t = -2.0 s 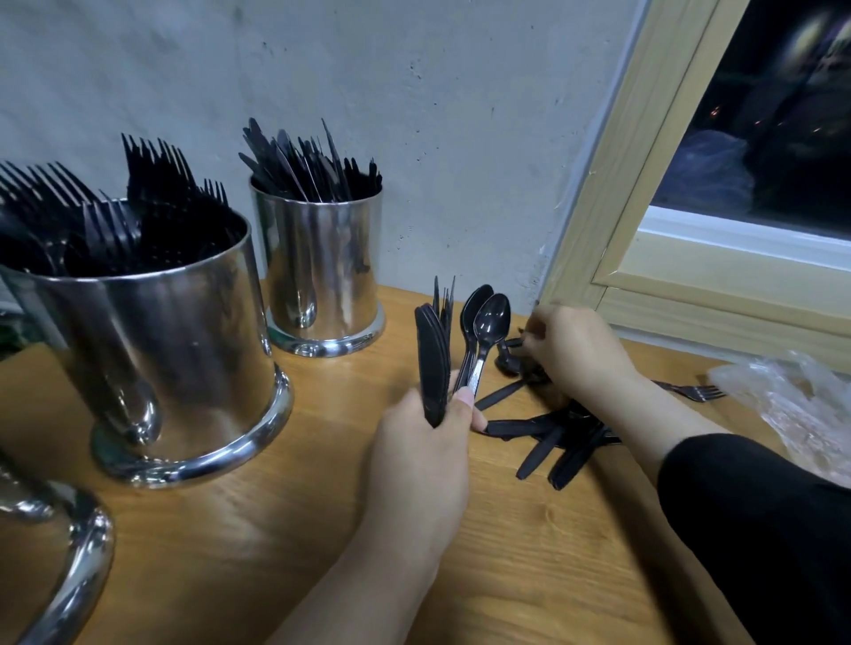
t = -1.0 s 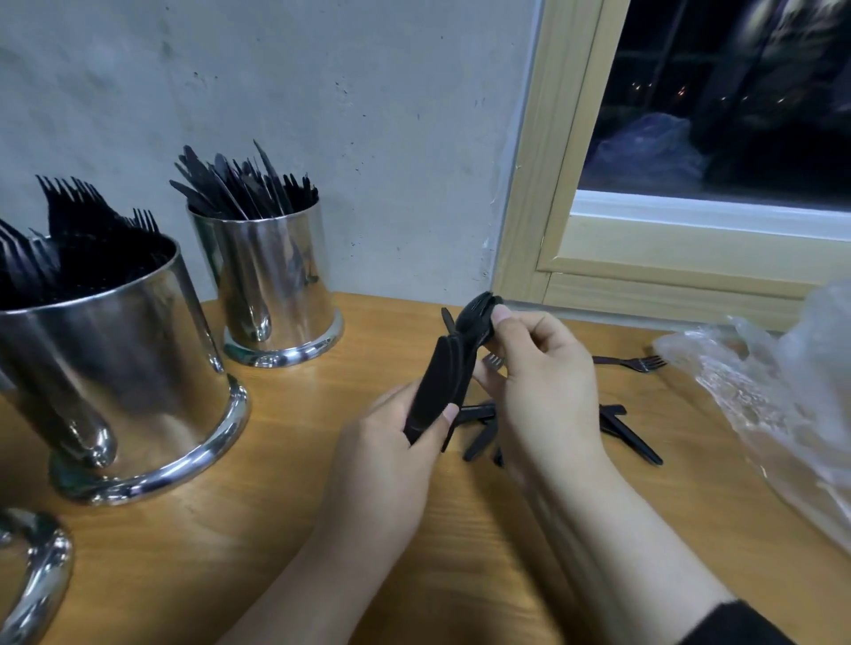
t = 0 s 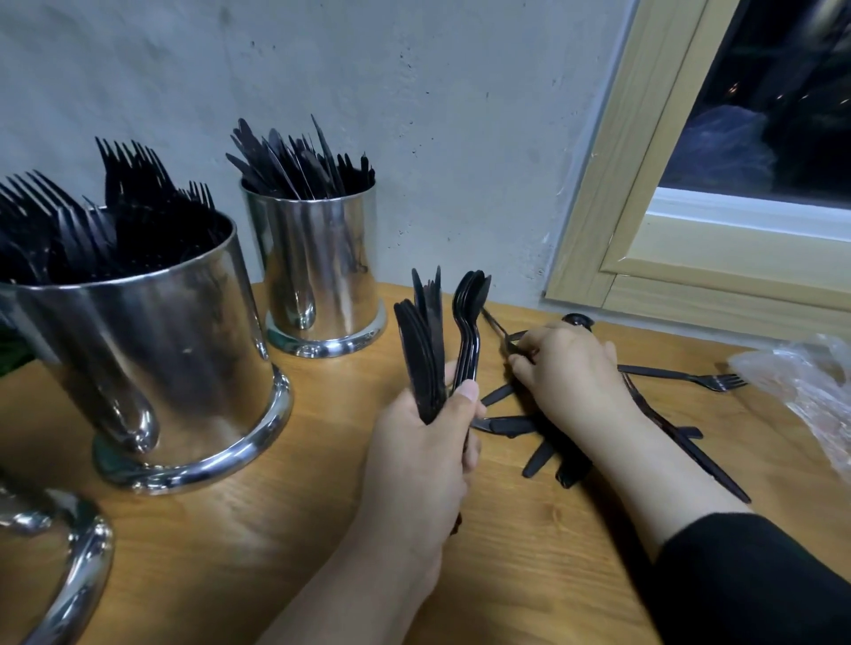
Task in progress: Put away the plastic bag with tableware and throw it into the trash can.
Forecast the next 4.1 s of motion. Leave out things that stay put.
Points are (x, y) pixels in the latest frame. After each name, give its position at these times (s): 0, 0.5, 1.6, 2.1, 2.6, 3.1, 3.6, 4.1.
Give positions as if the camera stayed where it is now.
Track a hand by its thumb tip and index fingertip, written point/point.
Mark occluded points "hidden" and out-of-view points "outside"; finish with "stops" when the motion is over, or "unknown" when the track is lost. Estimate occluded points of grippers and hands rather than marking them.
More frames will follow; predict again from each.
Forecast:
bunch of black plastic cutlery: (431, 359) (481, 360) (508, 383) (440, 353) (423, 350) (406, 347) (416, 351) (432, 368)
black plastic spoon: (511, 340) (575, 447) hidden hidden hidden hidden hidden hidden
black plastic spoon: (598, 338) (598, 338) (598, 338) (522, 333) (494, 348) (477, 308) (450, 340) (466, 332)
left hand: (464, 381)/(485, 399) (481, 391)/(490, 402) (522, 418)/(516, 453) (469, 380)/(479, 416) (453, 375)/(466, 407) (443, 369)/(459, 397) (452, 376)/(467, 388) (474, 385)/(491, 382)
right hand: (513, 350)/(515, 349) (606, 384)/(593, 380) (667, 348)/(639, 346) (538, 320)/(551, 329) (503, 341)/(513, 341) (511, 317)/(507, 303) (480, 374)/(466, 355) (490, 373)/(474, 357)

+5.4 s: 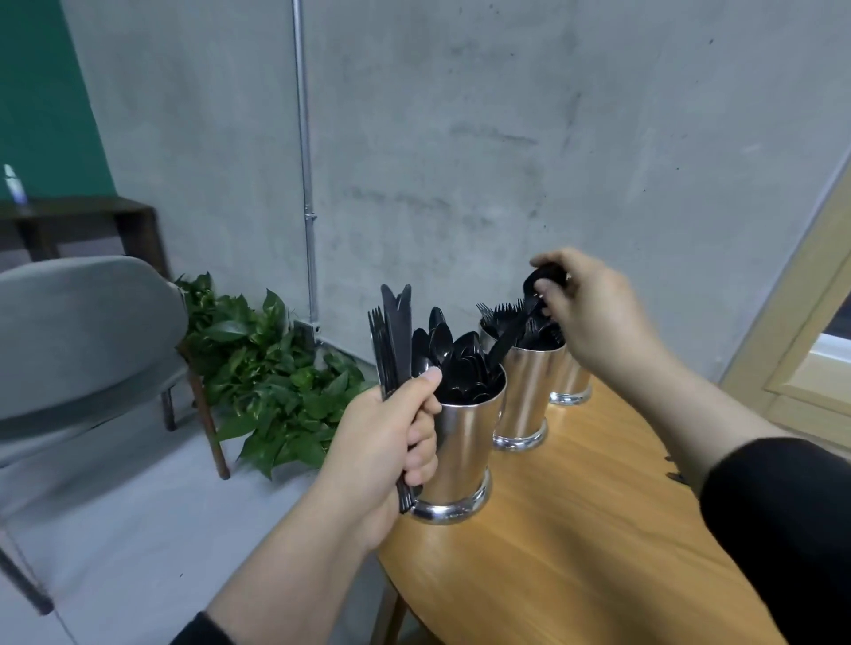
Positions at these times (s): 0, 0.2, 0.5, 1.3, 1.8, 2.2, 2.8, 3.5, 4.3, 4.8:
bunch of black plastic cutlery: (395, 366) (403, 356) (457, 361) (689, 276) (625, 259) hidden hidden hidden hidden hidden
bunch of black plastic forks: hidden hidden hidden hidden hidden hidden (761, 477) (758, 483) (762, 473) (766, 446)
left hand: (435, 374)/(429, 410) (443, 371)/(434, 410) (498, 404)/(473, 438) (700, 302)/(682, 285) (582, 250)/(596, 246) (629, 248)/(646, 249) (755, 494)/(704, 444) (763, 498)/(744, 482) (738, 470)/(742, 483) (740, 449)/(749, 462)
right hand: (541, 283)/(528, 264) (490, 348)/(477, 333) (512, 313)/(493, 317) (705, 241)/(691, 269) (625, 231)/(634, 243) (667, 273)/(665, 275) (812, 538)/(825, 512) (797, 508)/(799, 482) (794, 507)/(798, 498) (823, 491)/(810, 485)

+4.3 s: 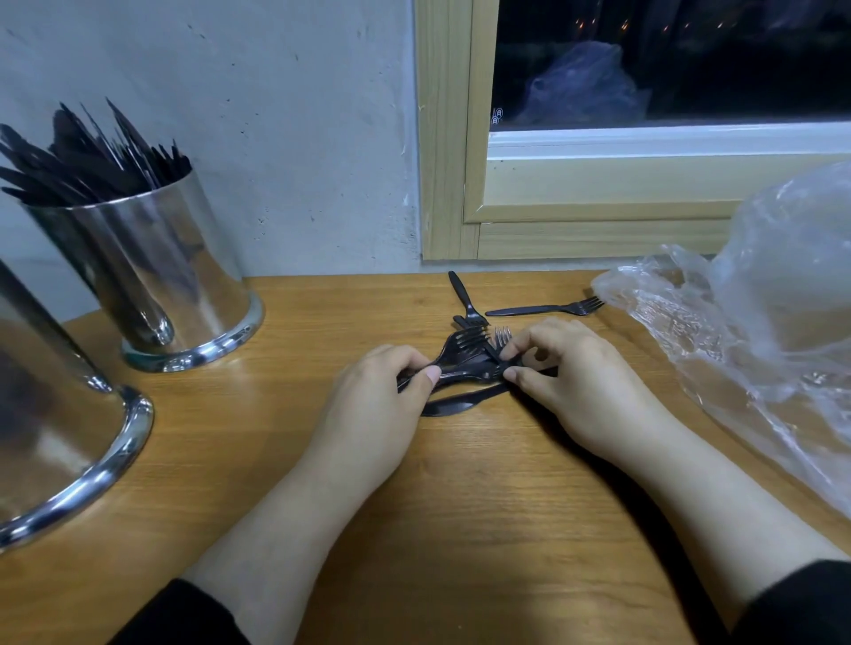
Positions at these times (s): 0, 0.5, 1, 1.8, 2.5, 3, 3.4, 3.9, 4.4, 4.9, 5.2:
bunch of black plastic forks: (449, 354) (434, 317) (415, 334) (382, 329) (365, 320) (303, 301) (354, 314) (334, 306) (388, 323) (474, 421) (410, 372)
black plastic fork: (438, 348) (438, 348) (438, 348) (438, 348) (444, 356) (431, 334) (399, 312) (376, 288) hidden hidden hidden
black plastic fork: (464, 299) (464, 299) (464, 299) (464, 299) (464, 299) (464, 299) (464, 299) (481, 274) (446, 354) hidden hidden
left hand: (430, 360)/(438, 376) (411, 334)/(431, 346) (395, 356)/(417, 390) (386, 356)/(416, 375) (379, 339)/(403, 364) (320, 327)/(354, 332) (376, 337)/(393, 358) (355, 329)/(374, 358) (389, 353)/(412, 357) (493, 455)/(479, 512) (419, 399)/(433, 434)
right hand: (503, 375)/(502, 363) (517, 347)/(501, 348) (534, 323)/(532, 312) (512, 280)/(513, 296) (447, 342)/(467, 334) (479, 292)/(480, 298) (480, 312)/(472, 287) (501, 285)/(496, 283) (489, 317)/(493, 352) (478, 363)/(468, 362) (548, 331)/(528, 337)

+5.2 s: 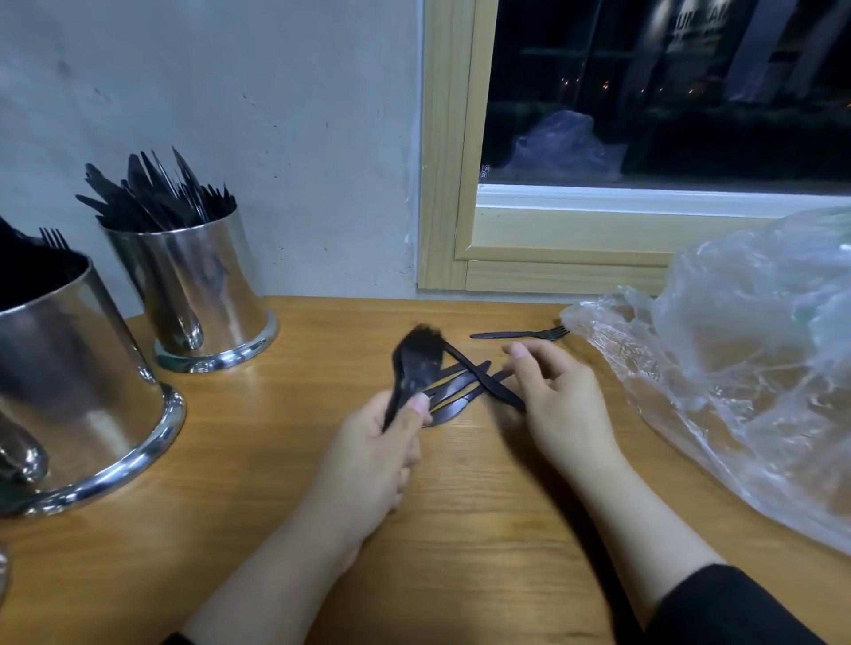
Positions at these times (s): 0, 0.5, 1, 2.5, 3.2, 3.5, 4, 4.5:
bunch of black plastic forks: (411, 372) (373, 346) (369, 345) (304, 336) (280, 333) (363, 375) (309, 341) (318, 339)
black plastic fork: (521, 334) (469, 336) (481, 330) (259, 329) hidden hidden hidden hidden
black plastic knife: (483, 376) (483, 376) (483, 376) (483, 376) (444, 343) (431, 387) (358, 327) (368, 327)
left hand: (417, 395)/(426, 424) (378, 363)/(383, 399) (375, 362)/(392, 389) (343, 349)/(340, 383) (307, 344)/(328, 373) (364, 393)/(358, 422) (320, 359)/(336, 395) (325, 359)/(333, 384)
right hand: (517, 348)/(503, 353) (487, 329)/(487, 335) (501, 340)/(484, 322) (483, 377)/(495, 364) (468, 361)/(471, 364) (439, 391)/(441, 390) (459, 391)/(457, 384) (465, 362)/(463, 369)

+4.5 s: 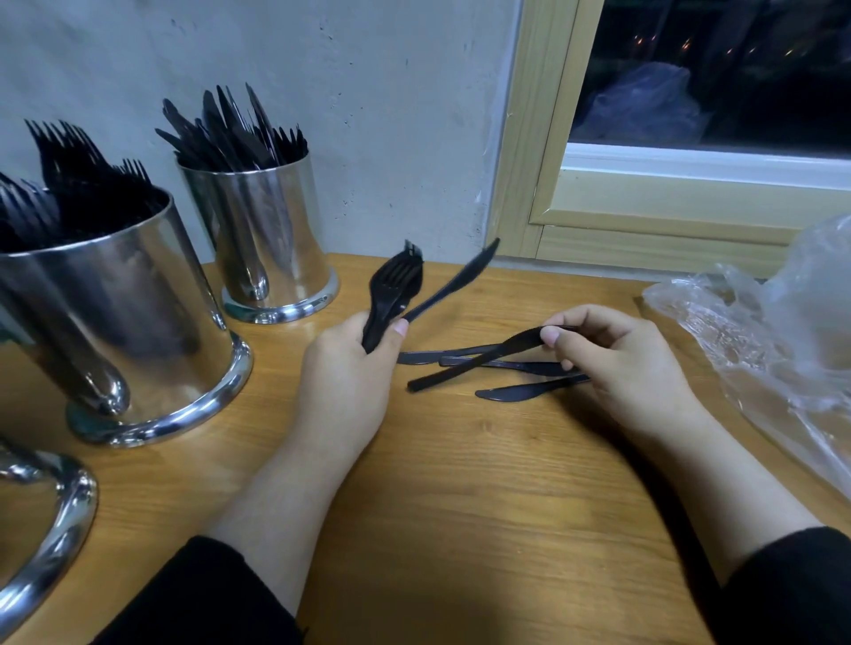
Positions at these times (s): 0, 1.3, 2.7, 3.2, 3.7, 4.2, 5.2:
bunch of black plastic forks: (391, 295) (364, 291) (416, 305) (408, 303) (417, 306) (472, 343) (352, 296)
black plastic knife: (452, 285) (420, 255) hidden hidden hidden hidden hidden
black plastic knife: (481, 359) (424, 251) hidden hidden hidden hidden hidden
black plastic knife: (532, 390) (519, 411) (461, 259) hidden hidden hidden hidden
black plastic knife: (519, 367) (519, 367) (528, 365) (518, 369) (495, 371) (516, 349) hidden
black plastic knife: (445, 355) (445, 355) (445, 355) (445, 355) (445, 355) (445, 355) (470, 306)
bunch of black plastic knives: hidden hidden (453, 273) (454, 258) (464, 261) (540, 305) (396, 265)
left hand: (398, 317)/(403, 344) (388, 320)/(405, 337) (434, 332)/(451, 359) (419, 321)/(432, 345) (425, 325)/(437, 352) (459, 359)/(466, 373) (388, 320)/(404, 332)
right hand: (548, 333)/(546, 340) (546, 416)/(548, 409) (558, 377)/(570, 364) (550, 377)/(560, 376) (528, 391)/(544, 391) (549, 321)/(545, 329) (496, 330)/(500, 328)

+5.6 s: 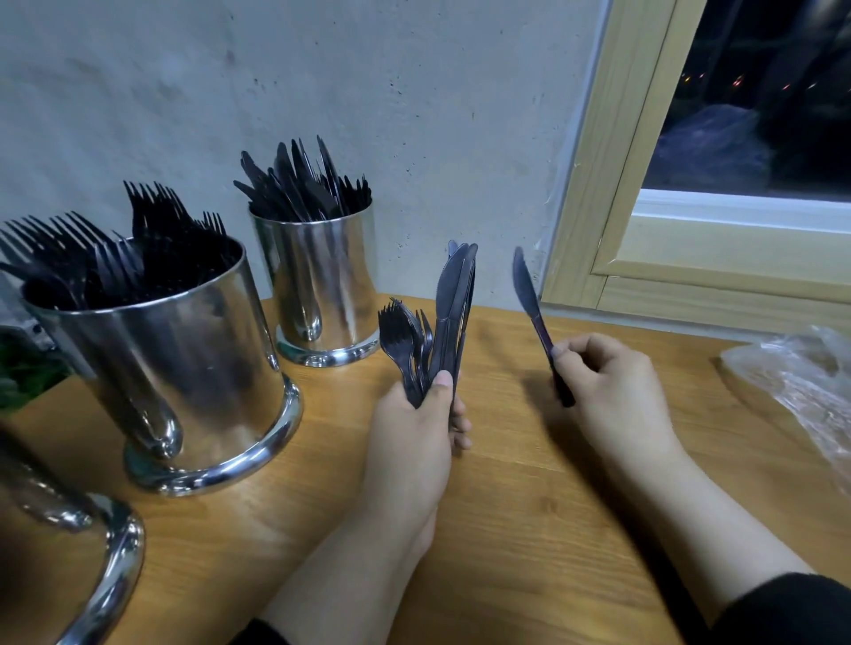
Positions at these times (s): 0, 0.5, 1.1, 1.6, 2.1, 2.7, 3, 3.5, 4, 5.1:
bunch of black plastic forks: (406, 348) (428, 351) (425, 349) (474, 357) (166, 176) (6, 61) (59, 99) outside hidden (1, 227)
black plastic knife: (539, 322) (465, 330) hidden hidden hidden hidden hidden hidden hidden hidden
bunch of black plastic knives: (451, 317) (480, 319) (476, 319) (558, 341) (537, 169) (390, 121) (367, 176) stops
left hand: (440, 375)/(460, 381) (455, 374)/(473, 377) (467, 375)/(485, 391) (506, 396)/(511, 439) (238, 217)/(304, 267) (119, 119)/(155, 169) (147, 149)/(186, 193) (116, 121)/(147, 202) outside outside/(3, 210)
right hand: (557, 350)/(553, 365) (481, 367)/(466, 383) (479, 368)/(473, 376) (557, 286)/(541, 314) outside/(557, 2) (348, 24)/(355, 57) (317, 119)/(352, 132) unknown

